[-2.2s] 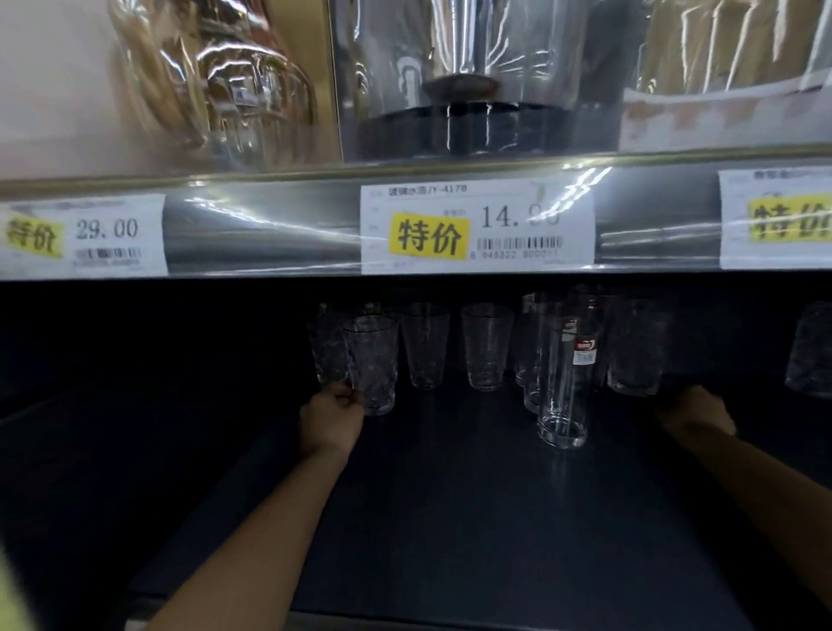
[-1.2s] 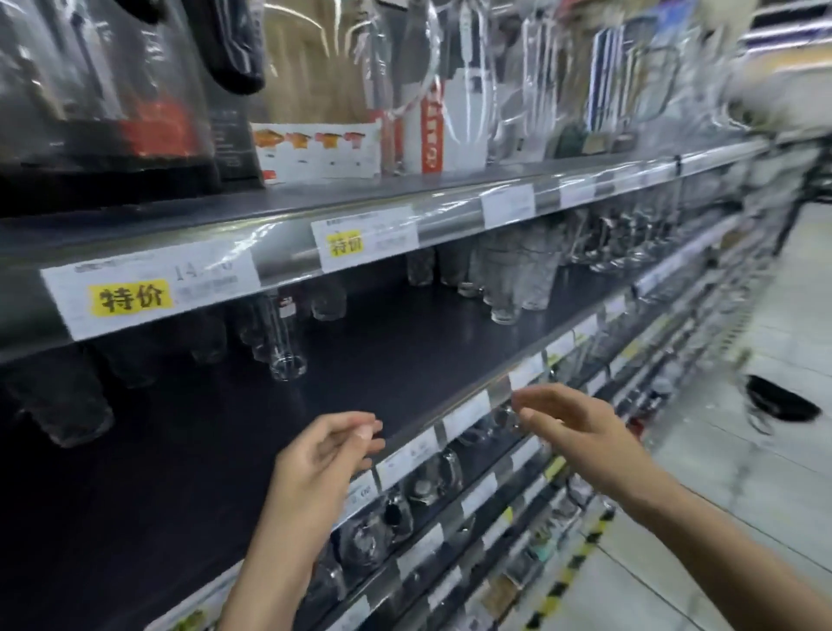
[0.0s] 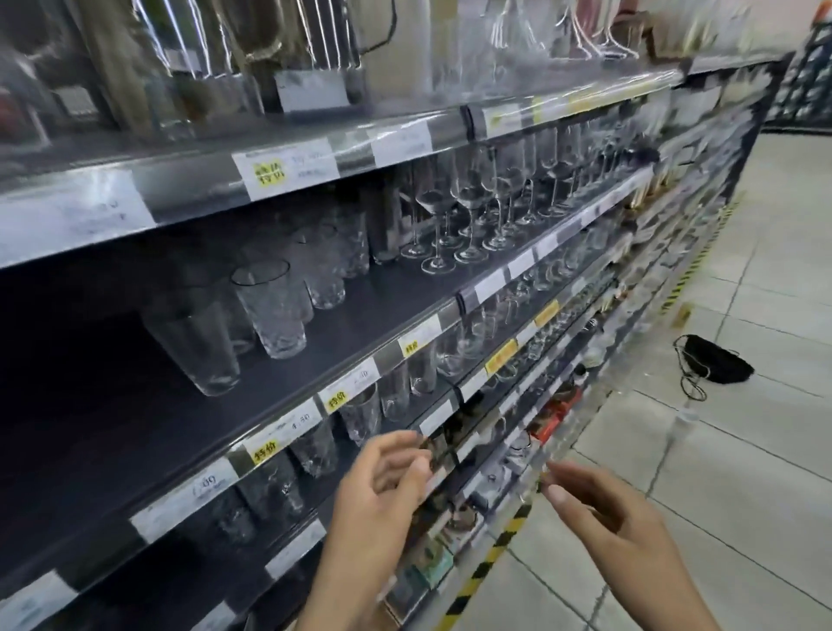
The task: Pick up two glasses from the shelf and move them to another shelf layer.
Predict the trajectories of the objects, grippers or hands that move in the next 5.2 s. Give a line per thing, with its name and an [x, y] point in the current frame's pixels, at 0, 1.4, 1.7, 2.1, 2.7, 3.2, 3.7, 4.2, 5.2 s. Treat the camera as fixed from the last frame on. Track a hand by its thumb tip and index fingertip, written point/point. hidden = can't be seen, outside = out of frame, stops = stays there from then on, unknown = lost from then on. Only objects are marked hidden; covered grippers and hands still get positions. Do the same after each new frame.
diamond-patterned glass tumbler: [270, 308] [267, 300] [279, 312] [323, 312] outside hidden hidden hidden hidden
diamond-patterned glass tumbler: [320, 267] [329, 256] [349, 261] [388, 254] [307, 612] hidden hidden hidden hidden
left hand: [426, 458]/[422, 437] [304, 307]/[265, 316] [313, 314]/[269, 321] [345, 293]/[286, 301] outside unknown
right hand: [543, 499]/[541, 476] [323, 284]/[328, 265] [342, 287]/[340, 265] [384, 256]/[359, 245] [360, 594]/[285, 604] unknown

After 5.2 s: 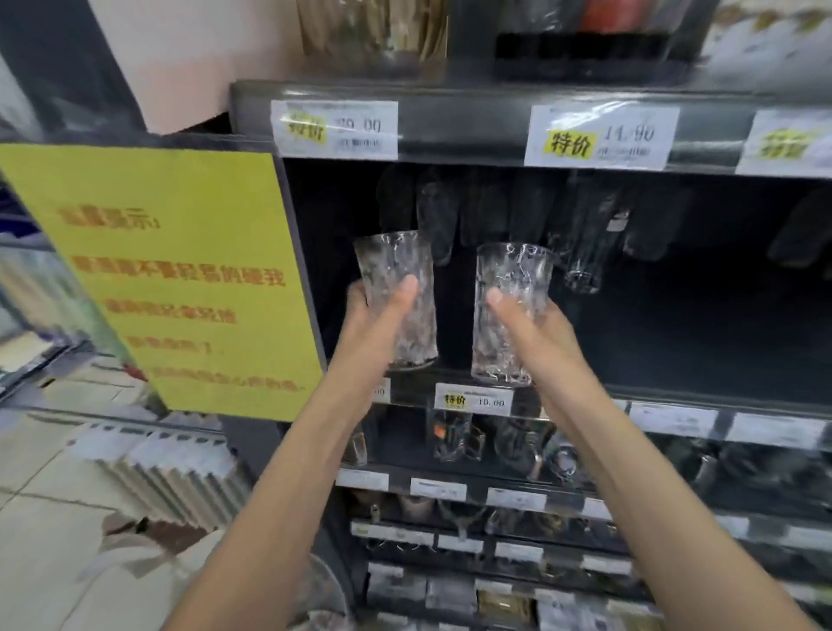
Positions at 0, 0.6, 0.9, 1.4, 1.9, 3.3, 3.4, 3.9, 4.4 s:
diamond-patterned glass tumbler: [399, 299] [382, 269] [380, 258] [382, 240] [386, 226] [392, 220] stops
diamond-patterned glass tumbler: [508, 312] [460, 286] [453, 279] [444, 260] [439, 247] stops
left hand: [416, 272]/[376, 272] [409, 284]/[380, 265] [404, 268]/[374, 247] [396, 248]/[372, 234] [395, 234]/[377, 225] [392, 234]/[376, 232] stops
right hand: [486, 287]/[494, 283] [431, 303]/[460, 273] [430, 295]/[458, 263] [430, 287]/[455, 272] [428, 269]/[445, 257] stops

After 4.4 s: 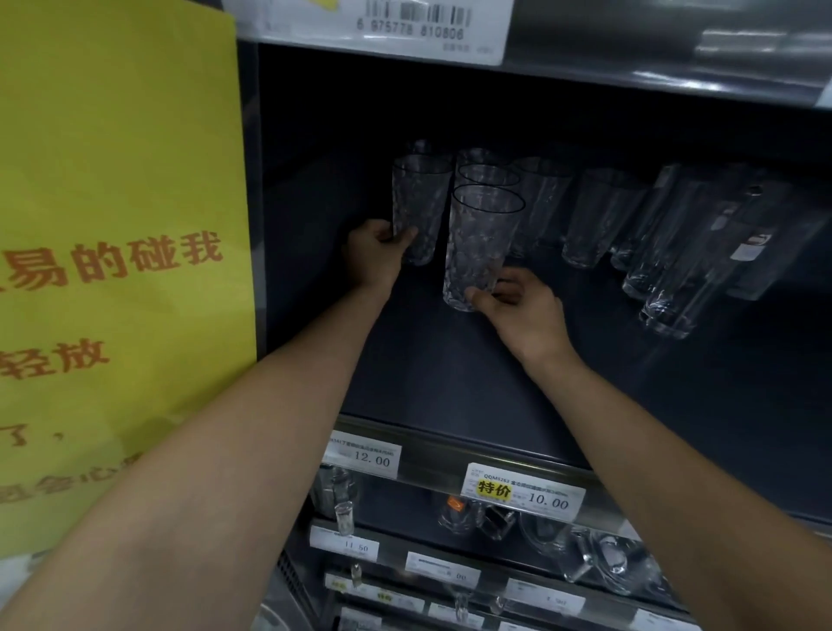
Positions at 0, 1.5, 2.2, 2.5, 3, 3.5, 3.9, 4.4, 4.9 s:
diamond-patterned glass tumbler: [421, 208] hidden hidden hidden hidden hidden hidden hidden [433, 229]
left hand: [412, 229]/[399, 232] outside unknown

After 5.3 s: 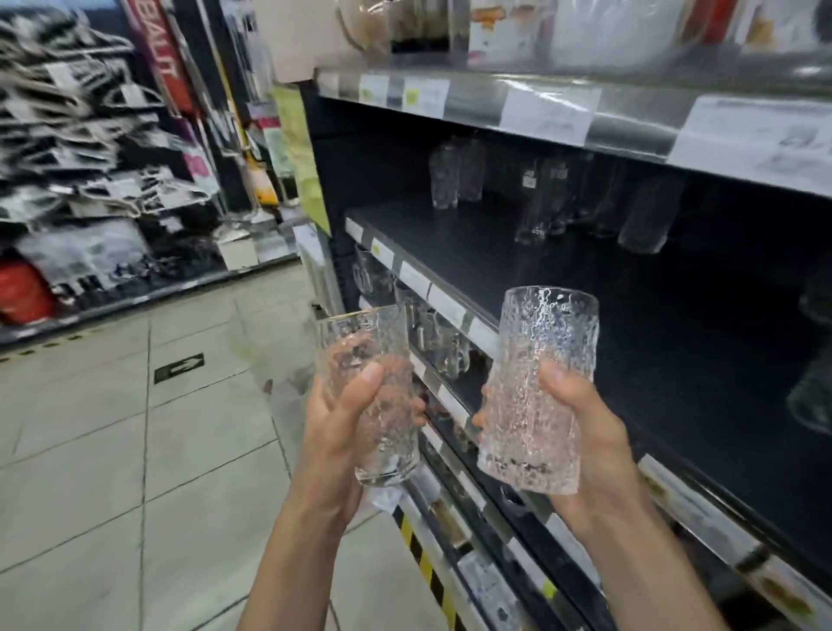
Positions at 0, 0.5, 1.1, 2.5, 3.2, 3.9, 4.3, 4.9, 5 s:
gold-rimmed tapered glass: [372, 394] [297, 315] [386, 233] [464, 202] [506, 189] [514, 188] stops
bark-textured tall glass: [539, 389] [409, 308] [460, 242] [554, 251] [591, 229] [608, 225] [614, 223] [623, 226] [624, 227]
left hand: [391, 374]/[378, 346] [295, 280]/[318, 291] [390, 205]/[403, 217] [472, 212]/[477, 192] [511, 198]/[508, 191] [519, 194]/[518, 187] stops
right hand: [537, 387]/[501, 356] [391, 292]/[410, 297] [443, 218]/[481, 237] [521, 257]/[577, 262] [556, 238]/[608, 244] [583, 240]/[620, 247] [596, 247]/[622, 254] [609, 254]/[632, 265] [610, 254]/[634, 266]

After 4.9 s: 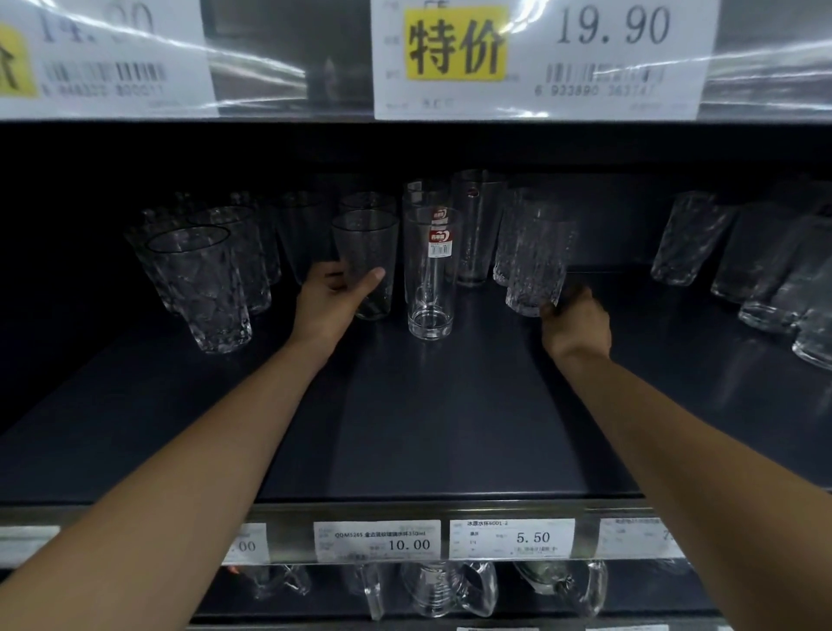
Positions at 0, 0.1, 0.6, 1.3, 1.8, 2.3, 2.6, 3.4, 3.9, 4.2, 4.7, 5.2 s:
left hand: [380, 271]/[354, 270] [380, 271]/[355, 268] [377, 265]/[353, 268] [373, 272]/[360, 270] [363, 365]/[371, 355] [559, 518]/[586, 507] outside outside outside outside outside outside
right hand: [546, 300]/[567, 302] [546, 300]/[568, 302] [546, 298]/[568, 303] [548, 302]/[566, 306] [576, 359]/[582, 346] outside unknown

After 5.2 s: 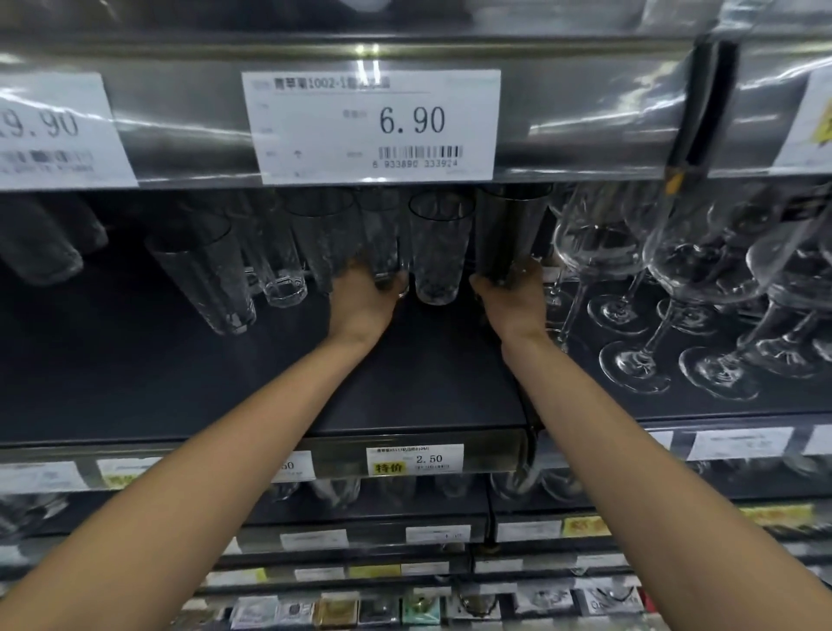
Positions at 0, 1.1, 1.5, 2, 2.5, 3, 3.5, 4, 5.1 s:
clear faceted straight glass: [382, 245] [361, 309] [301, 408] outside hidden hidden outside outside outside
tall hammered glass: [507, 243] [486, 295] [467, 348] outside hidden outside outside outside outside
left hand: [402, 270]/[379, 263] [395, 324]/[360, 292] [344, 380]/[297, 353] outside unknown
right hand: [472, 275]/[501, 258] [445, 328]/[478, 292] [438, 378]/[429, 344] outside/[183, 626] unknown

